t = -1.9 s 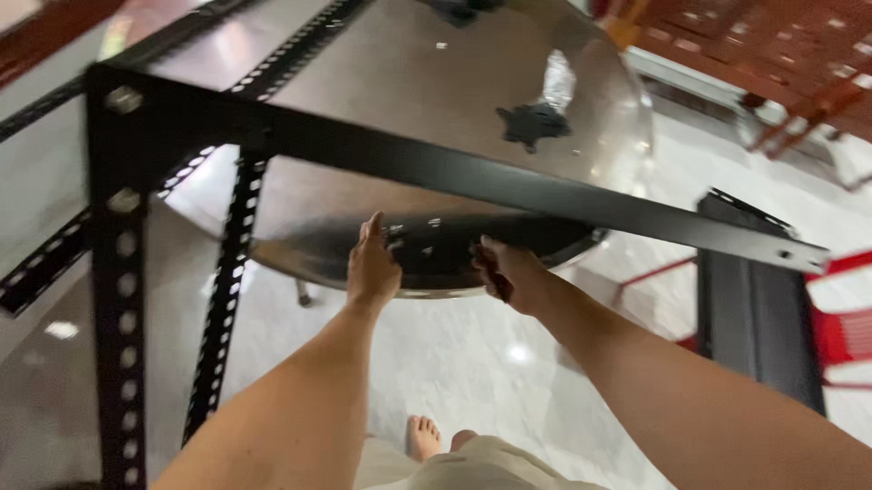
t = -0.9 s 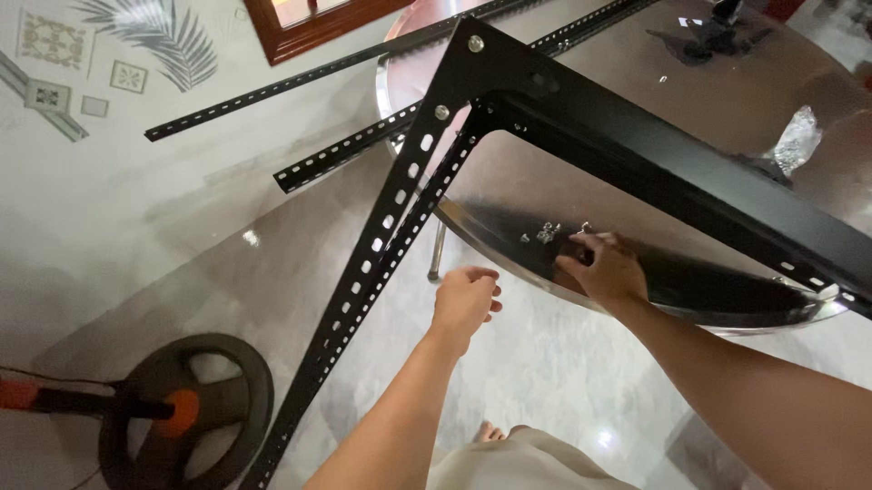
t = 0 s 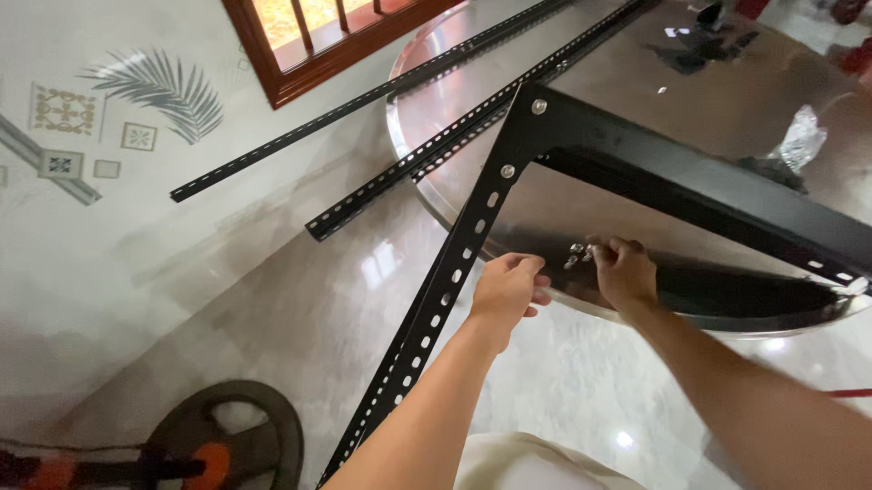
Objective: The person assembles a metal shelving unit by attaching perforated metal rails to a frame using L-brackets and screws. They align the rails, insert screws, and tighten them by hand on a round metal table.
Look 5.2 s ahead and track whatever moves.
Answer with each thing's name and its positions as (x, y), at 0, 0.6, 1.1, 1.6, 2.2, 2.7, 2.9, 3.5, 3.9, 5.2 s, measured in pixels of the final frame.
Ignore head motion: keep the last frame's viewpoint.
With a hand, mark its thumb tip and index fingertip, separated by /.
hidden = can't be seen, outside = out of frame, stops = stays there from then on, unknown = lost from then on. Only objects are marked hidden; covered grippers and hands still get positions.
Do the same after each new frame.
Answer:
black metal shelf frame: (579, 143) (597, 142) (602, 136) (605, 135) (589, 133) (585, 133) (584, 131) (583, 132) (567, 132) (582, 126)
small silver screw: (590, 248) (602, 142) hidden hidden hidden (592, 143) (592, 143) (593, 142) (577, 139) hidden
left hand: (538, 259)/(543, 262) (582, 171)/(588, 159) (600, 149)/(604, 158) (607, 150)/(607, 159) (584, 142)/(595, 152) (589, 143)/(592, 154) (586, 142)/(595, 158) (585, 143)/(574, 147) (561, 146)/(557, 152) (567, 147)/(578, 152)
right hand: (593, 246)/(590, 239) (606, 156)/(588, 162) (612, 164)/(591, 171) (620, 166)/(601, 168) (607, 157)/(587, 160) (598, 160)/(579, 164) (600, 167)/(583, 165) (578, 268)/(572, 272) (564, 261)/(569, 253) (592, 155)/(590, 136)

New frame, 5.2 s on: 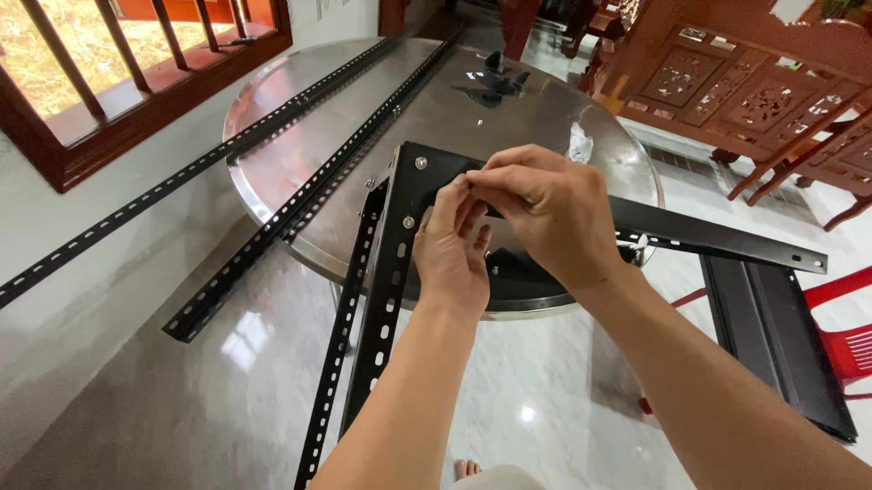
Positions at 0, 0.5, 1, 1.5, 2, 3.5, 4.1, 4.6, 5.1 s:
left hand: (458, 183)/(466, 185) (463, 179)/(469, 183) (461, 181)/(468, 186) (461, 180)/(469, 187) (457, 180)/(461, 189) (450, 176)/(460, 186) (439, 179)/(464, 188) stops
right hand: (482, 187)/(477, 173) (487, 185)/(490, 166) (480, 187)/(491, 163) (484, 186)/(494, 170) (497, 192)/(511, 189) (475, 181)/(484, 172) (471, 181)/(482, 170) (476, 178)/(492, 178) (474, 180)/(490, 179)

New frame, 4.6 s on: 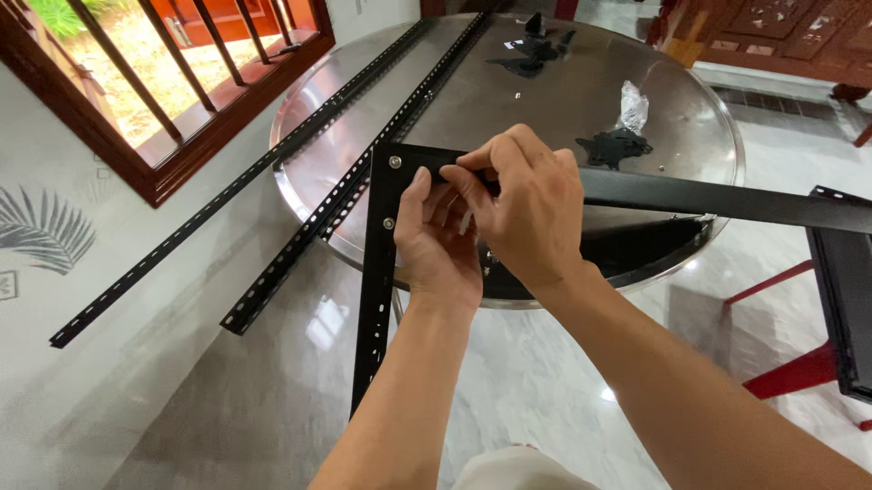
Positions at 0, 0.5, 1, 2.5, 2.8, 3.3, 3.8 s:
black metal shelf frame: (436, 159) (430, 161) (434, 162) (459, 163) stops
left hand: (418, 177)/(448, 181) (418, 175)/(445, 182) (427, 173)/(445, 184) (489, 267)/(481, 253) (475, 267)/(477, 262) (480, 266)/(475, 259) (378, 222)/(386, 221)
right hand: (446, 170)/(465, 169) (444, 173)/(462, 170) (450, 177)/(463, 174) (515, 253)/(514, 240) (498, 248)/(494, 235) (484, 245)/(485, 239) (488, 211)/(467, 222)

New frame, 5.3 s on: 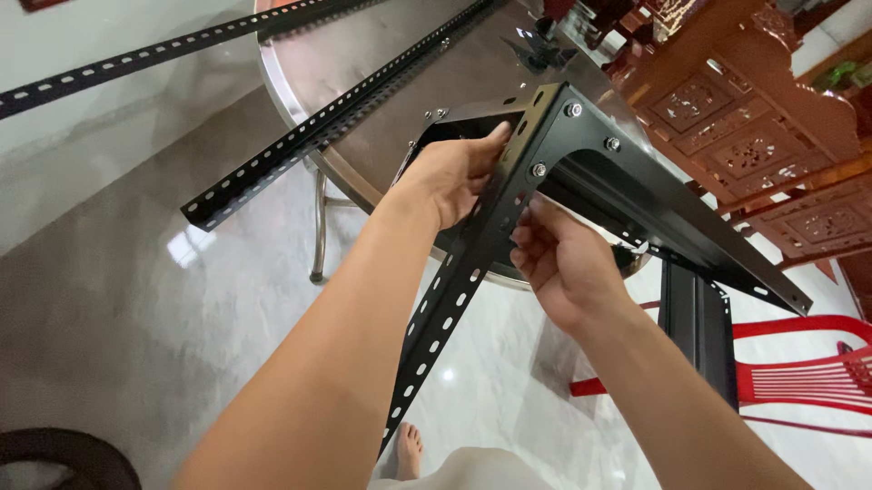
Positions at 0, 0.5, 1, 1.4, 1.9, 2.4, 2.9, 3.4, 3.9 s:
black metal shelf frame: (572, 150) (576, 141) (576, 141) (576, 141) (576, 141) (447, 156) (497, 171) (547, 139) (544, 135)
black corner bracket: hidden (537, 226) (516, 212) (558, 262) (459, 315) (178, 435) (228, 331) (393, 193) (484, 124)
left hand: (500, 120)/(507, 148) (531, 174)/(538, 174) (474, 185)/(467, 179) (398, 299)/(398, 277) (435, 300)/(437, 330) (123, 454)/(148, 464) (189, 340)/(199, 353) (365, 182)/(348, 213) (460, 94)/(427, 117)
right hand: (543, 204)/(531, 210) (539, 233)/(554, 236) (525, 219)/(536, 211) (562, 253)/(565, 260) (474, 305)/(473, 319) (450, 255)/(452, 257) (470, 229)/(466, 232) (439, 245)/(440, 253) (462, 198)/(480, 212)

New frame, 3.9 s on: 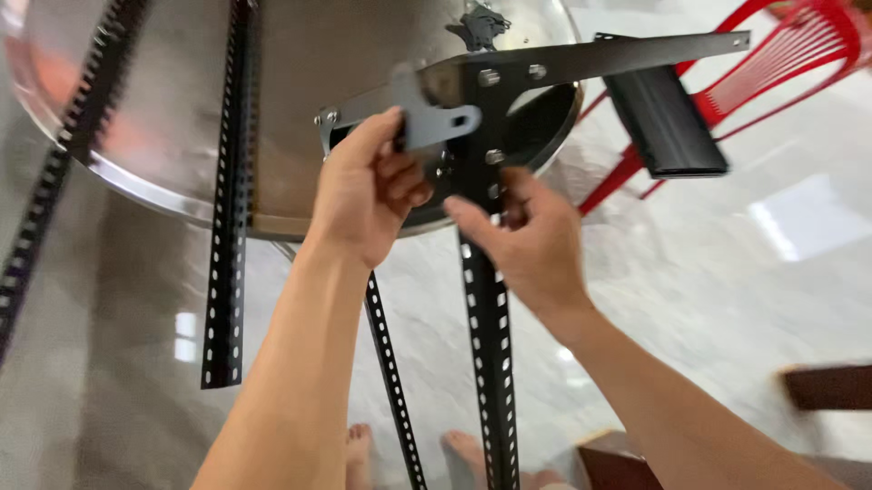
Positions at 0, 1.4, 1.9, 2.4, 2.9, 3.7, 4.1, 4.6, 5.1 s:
black metal shelf frame: (484, 95) (486, 99) (486, 99) (444, 104) (435, 98) (423, 84) (440, 86) (438, 82) (438, 90)
black corner bracket: (422, 120) (437, 203) (425, 195) (425, 172) (405, 143) (420, 129) (441, 134) stops
black perforated rail: (237, 122) (237, 122) (248, 68) (237, 60) (177, 30) stops
left hand: (383, 109)/(371, 152) (404, 138)/(412, 169) (290, 301)/(235, 276) (188, 285)/(157, 267) (383, 192)/(413, 208) (399, 123)/(415, 139) (427, 136)/(443, 162) (439, 131)/(442, 161) (440, 128)/(446, 157)
right hand: (455, 204)/(474, 199) (452, 199)/(473, 202) (429, 189)/(449, 193) (462, 168)/(474, 182) (456, 145)/(469, 169) (418, 175)/(445, 194) (435, 186)/(449, 204) (438, 176)/(453, 206) (442, 179)/(488, 203)

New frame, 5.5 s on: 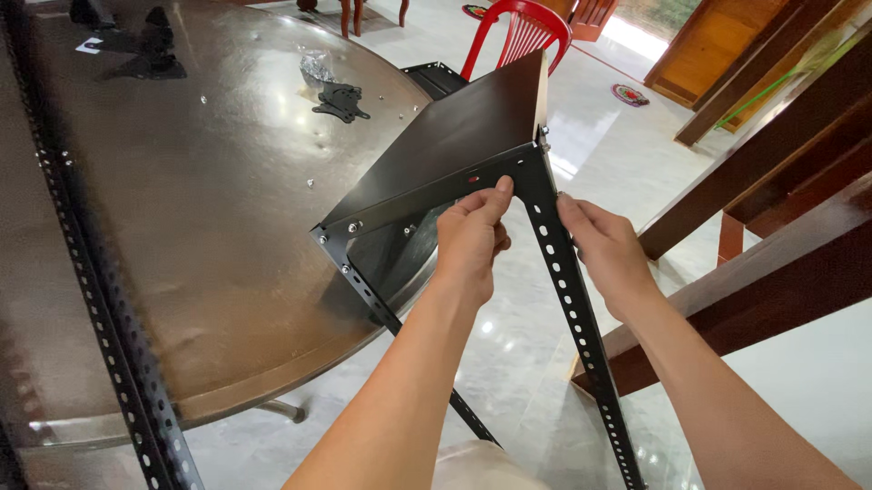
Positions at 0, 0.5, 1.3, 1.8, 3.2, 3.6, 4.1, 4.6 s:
black metal shelf frame: (484, 150) (490, 149) (506, 156) (501, 159) (494, 162) (487, 167) stops
black corner bracket: (522, 174) (530, 174) (534, 172) (534, 175) (524, 181) (301, 269) (267, 319) (267, 319)
left hand: (508, 178)/(512, 201) (515, 180)/(519, 203) (520, 180)/(524, 203) (522, 183)/(519, 205) (524, 196)/(530, 224) (325, 271)/(326, 278) (234, 344)/(275, 330) (291, 333)/(295, 311)
right hand: (565, 199)/(547, 207) (573, 203)/(552, 208) (566, 191)/(551, 199) (556, 186)/(543, 189) (611, 204)/(594, 195) (517, 194)/(501, 192) (339, 314)/(334, 315) (321, 302)/(316, 308)

